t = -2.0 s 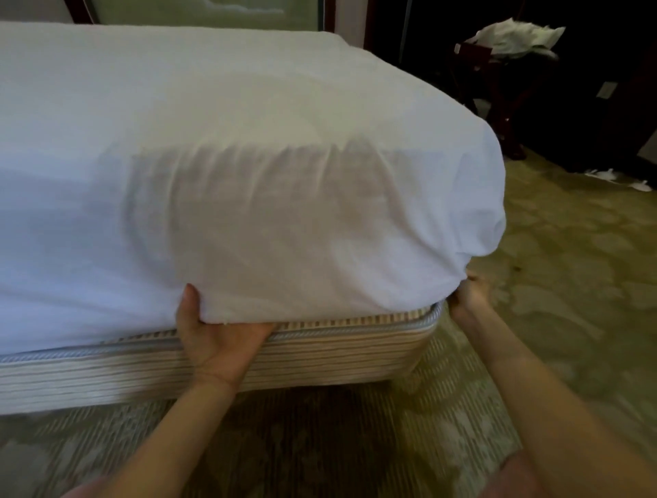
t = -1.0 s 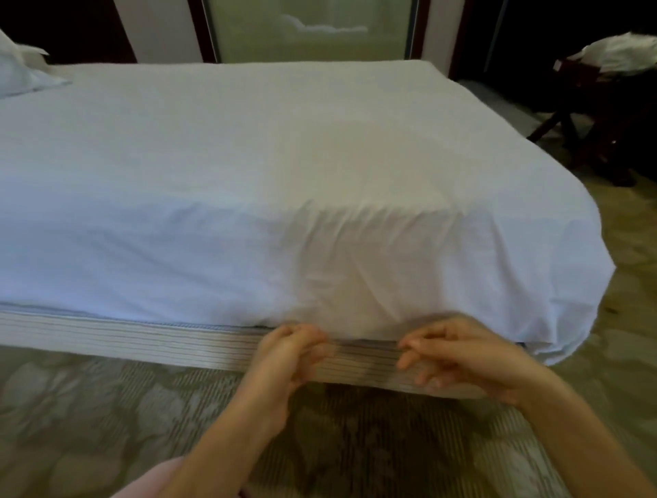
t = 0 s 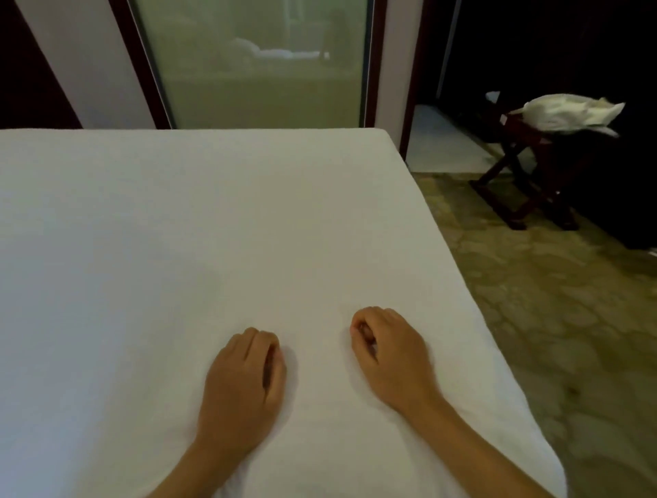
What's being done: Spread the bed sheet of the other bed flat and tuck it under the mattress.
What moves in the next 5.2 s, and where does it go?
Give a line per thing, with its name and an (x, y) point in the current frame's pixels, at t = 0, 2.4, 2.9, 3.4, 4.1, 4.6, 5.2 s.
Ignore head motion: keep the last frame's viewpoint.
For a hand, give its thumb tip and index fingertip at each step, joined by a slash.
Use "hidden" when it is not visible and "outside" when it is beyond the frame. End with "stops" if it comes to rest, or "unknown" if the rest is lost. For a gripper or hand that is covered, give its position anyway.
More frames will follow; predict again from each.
white bed sheet: (226, 277) (226, 277) (226, 277) (226, 277) (449, 339) (449, 320) (502, 336)

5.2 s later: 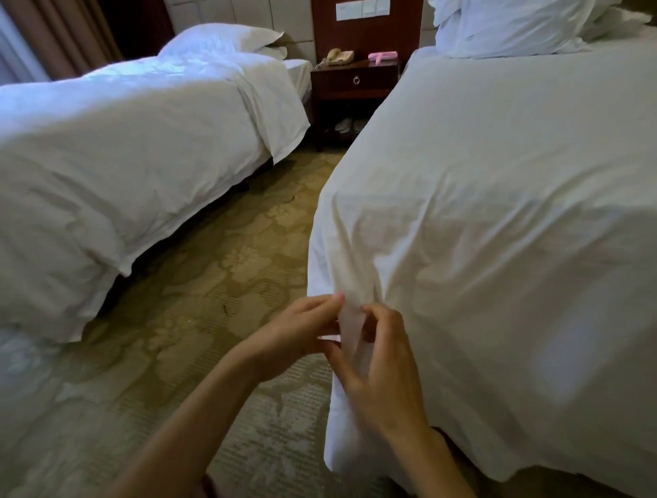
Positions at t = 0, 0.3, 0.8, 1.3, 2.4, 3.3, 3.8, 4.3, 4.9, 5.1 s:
white bed sheet: (498, 221) (492, 225) (505, 228) (511, 229) (509, 233) (504, 231) (508, 232) (504, 235) (491, 229) (495, 230)
left hand: (346, 291)/(371, 311) (342, 282)/(372, 311) (346, 310)/(340, 316) (347, 291)/(363, 295) (325, 314)/(328, 334) (319, 250)/(320, 263) (324, 256)/(318, 266) (322, 288)/(347, 308) (328, 267)/(352, 302) (318, 244)/(350, 272)
right hand: (322, 340)/(356, 305) (396, 329)/(393, 321) (395, 318)/(400, 329) (421, 311)/(415, 321) (347, 341)/(341, 323) (362, 333)/(352, 316) (364, 352)/(355, 333) (372, 333)/(363, 330) (403, 327)/(400, 319) (405, 318)/(403, 309)

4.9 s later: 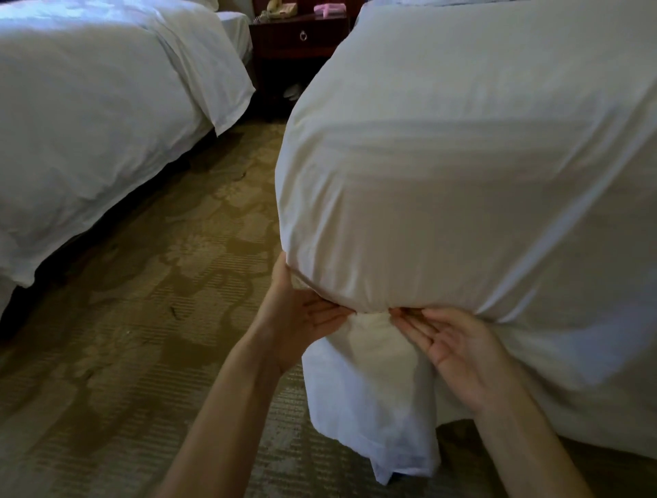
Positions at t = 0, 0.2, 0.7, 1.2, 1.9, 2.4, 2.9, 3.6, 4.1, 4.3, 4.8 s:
white bed sheet: (472, 190) (477, 198) (483, 187) (496, 201) (494, 197) (479, 183) (481, 193) (475, 189) (552, 193) (576, 192) (637, 170)
left hand: (302, 247)/(337, 290) (286, 218)/(330, 252) (300, 207)/(338, 200) (305, 277)/(319, 271) (338, 315)/(351, 306) (310, 262)/(351, 247) (296, 250)/(306, 249) (293, 238)/(317, 220) (302, 263)/(324, 243) (393, 299)/(417, 292) (513, 336)/(516, 301)
right hand: (415, 319)/(406, 307) (410, 303)/(407, 293) (414, 294)/(413, 285) (429, 309)/(426, 304) (418, 314)/(397, 320) (488, 267)/(418, 249) (489, 268)/(415, 245) (478, 266)/(420, 227) (478, 265)/(410, 272) (439, 334)/(433, 340) outside/(653, 344)

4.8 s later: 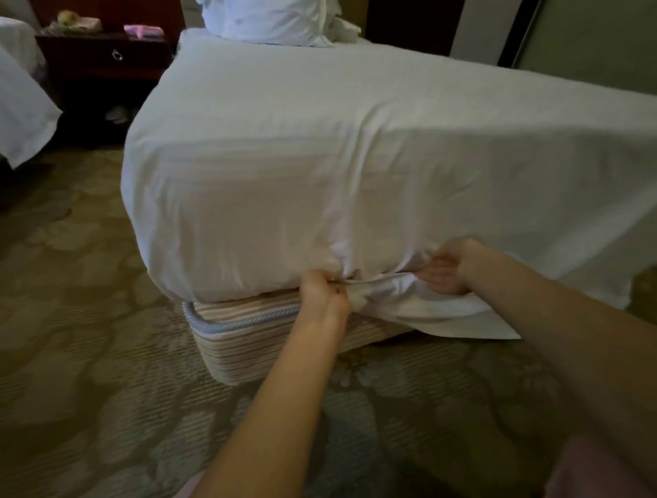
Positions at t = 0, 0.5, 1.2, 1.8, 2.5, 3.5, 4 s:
white bed sheet: (380, 164) (392, 162) (436, 159) (428, 162) (398, 165) (412, 164) (434, 161)
left hand: (343, 280)/(341, 258) (379, 260)/(376, 248) (389, 267)/(386, 252) (388, 267)/(385, 254) (373, 263)/(385, 256) (384, 244)/(386, 231) (402, 244)/(406, 230)
right hand: (431, 259)/(418, 265) (464, 261)/(453, 261) (454, 246)/(445, 262) (468, 259)/(471, 273) unknown

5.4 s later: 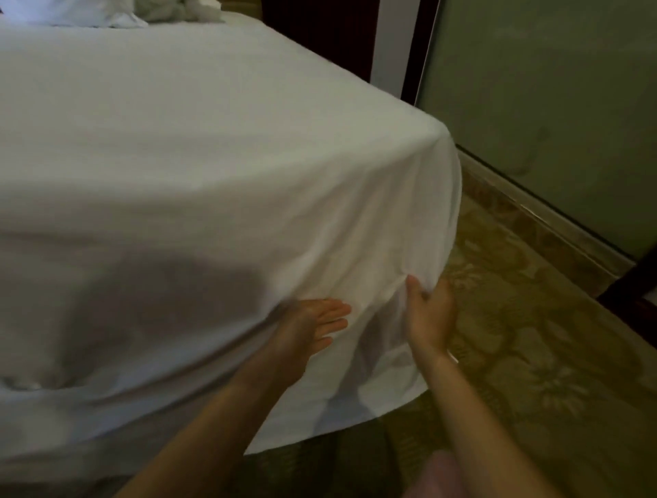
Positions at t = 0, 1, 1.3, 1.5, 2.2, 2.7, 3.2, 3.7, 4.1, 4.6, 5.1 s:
white bed sheet: (210, 211) (225, 212) (218, 217) (222, 218) (195, 225) (222, 221) (261, 210) (254, 215) (222, 213) (242, 198) (249, 195)
left hand: (331, 302)/(348, 301) (380, 288)/(369, 309) (369, 291)/(358, 314) (374, 301)/(360, 324) (358, 285)/(356, 304) (448, 328)/(441, 337) (436, 292)/(442, 281) (425, 335)/(428, 330) (328, 301)/(347, 300) (323, 254)/(347, 265) (327, 243)/(349, 250)
right hand: (409, 273)/(425, 271) (384, 312)/(397, 313) (417, 333)/(418, 336) (436, 310)/(459, 300) (385, 264)/(351, 272) (459, 317)/(446, 300) (429, 348)/(418, 359) (415, 276)/(409, 274) (404, 276)/(394, 276) (393, 248)/(383, 245) (405, 241)/(389, 226)

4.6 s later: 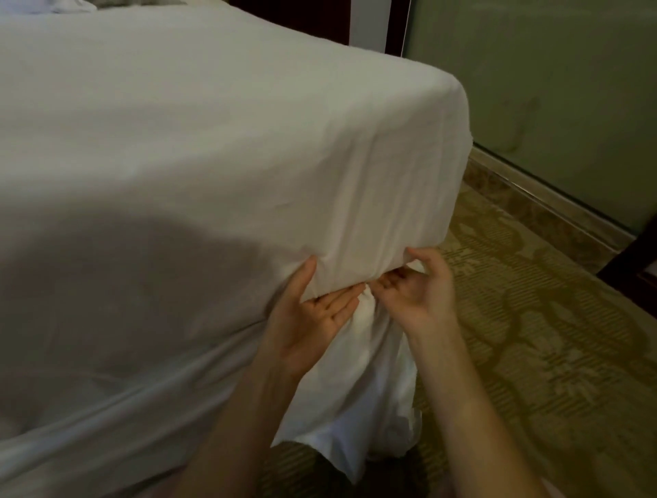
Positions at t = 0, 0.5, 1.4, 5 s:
white bed sheet: (210, 200) (219, 196) (167, 218) (134, 188)
left hand: (314, 261)/(342, 268) (317, 246)/(344, 251) (302, 368)/(299, 387) (198, 299)/(235, 275)
right hand: (396, 246)/(382, 242) (408, 237)/(386, 219) (361, 326)/(358, 321) (350, 270)/(321, 263)

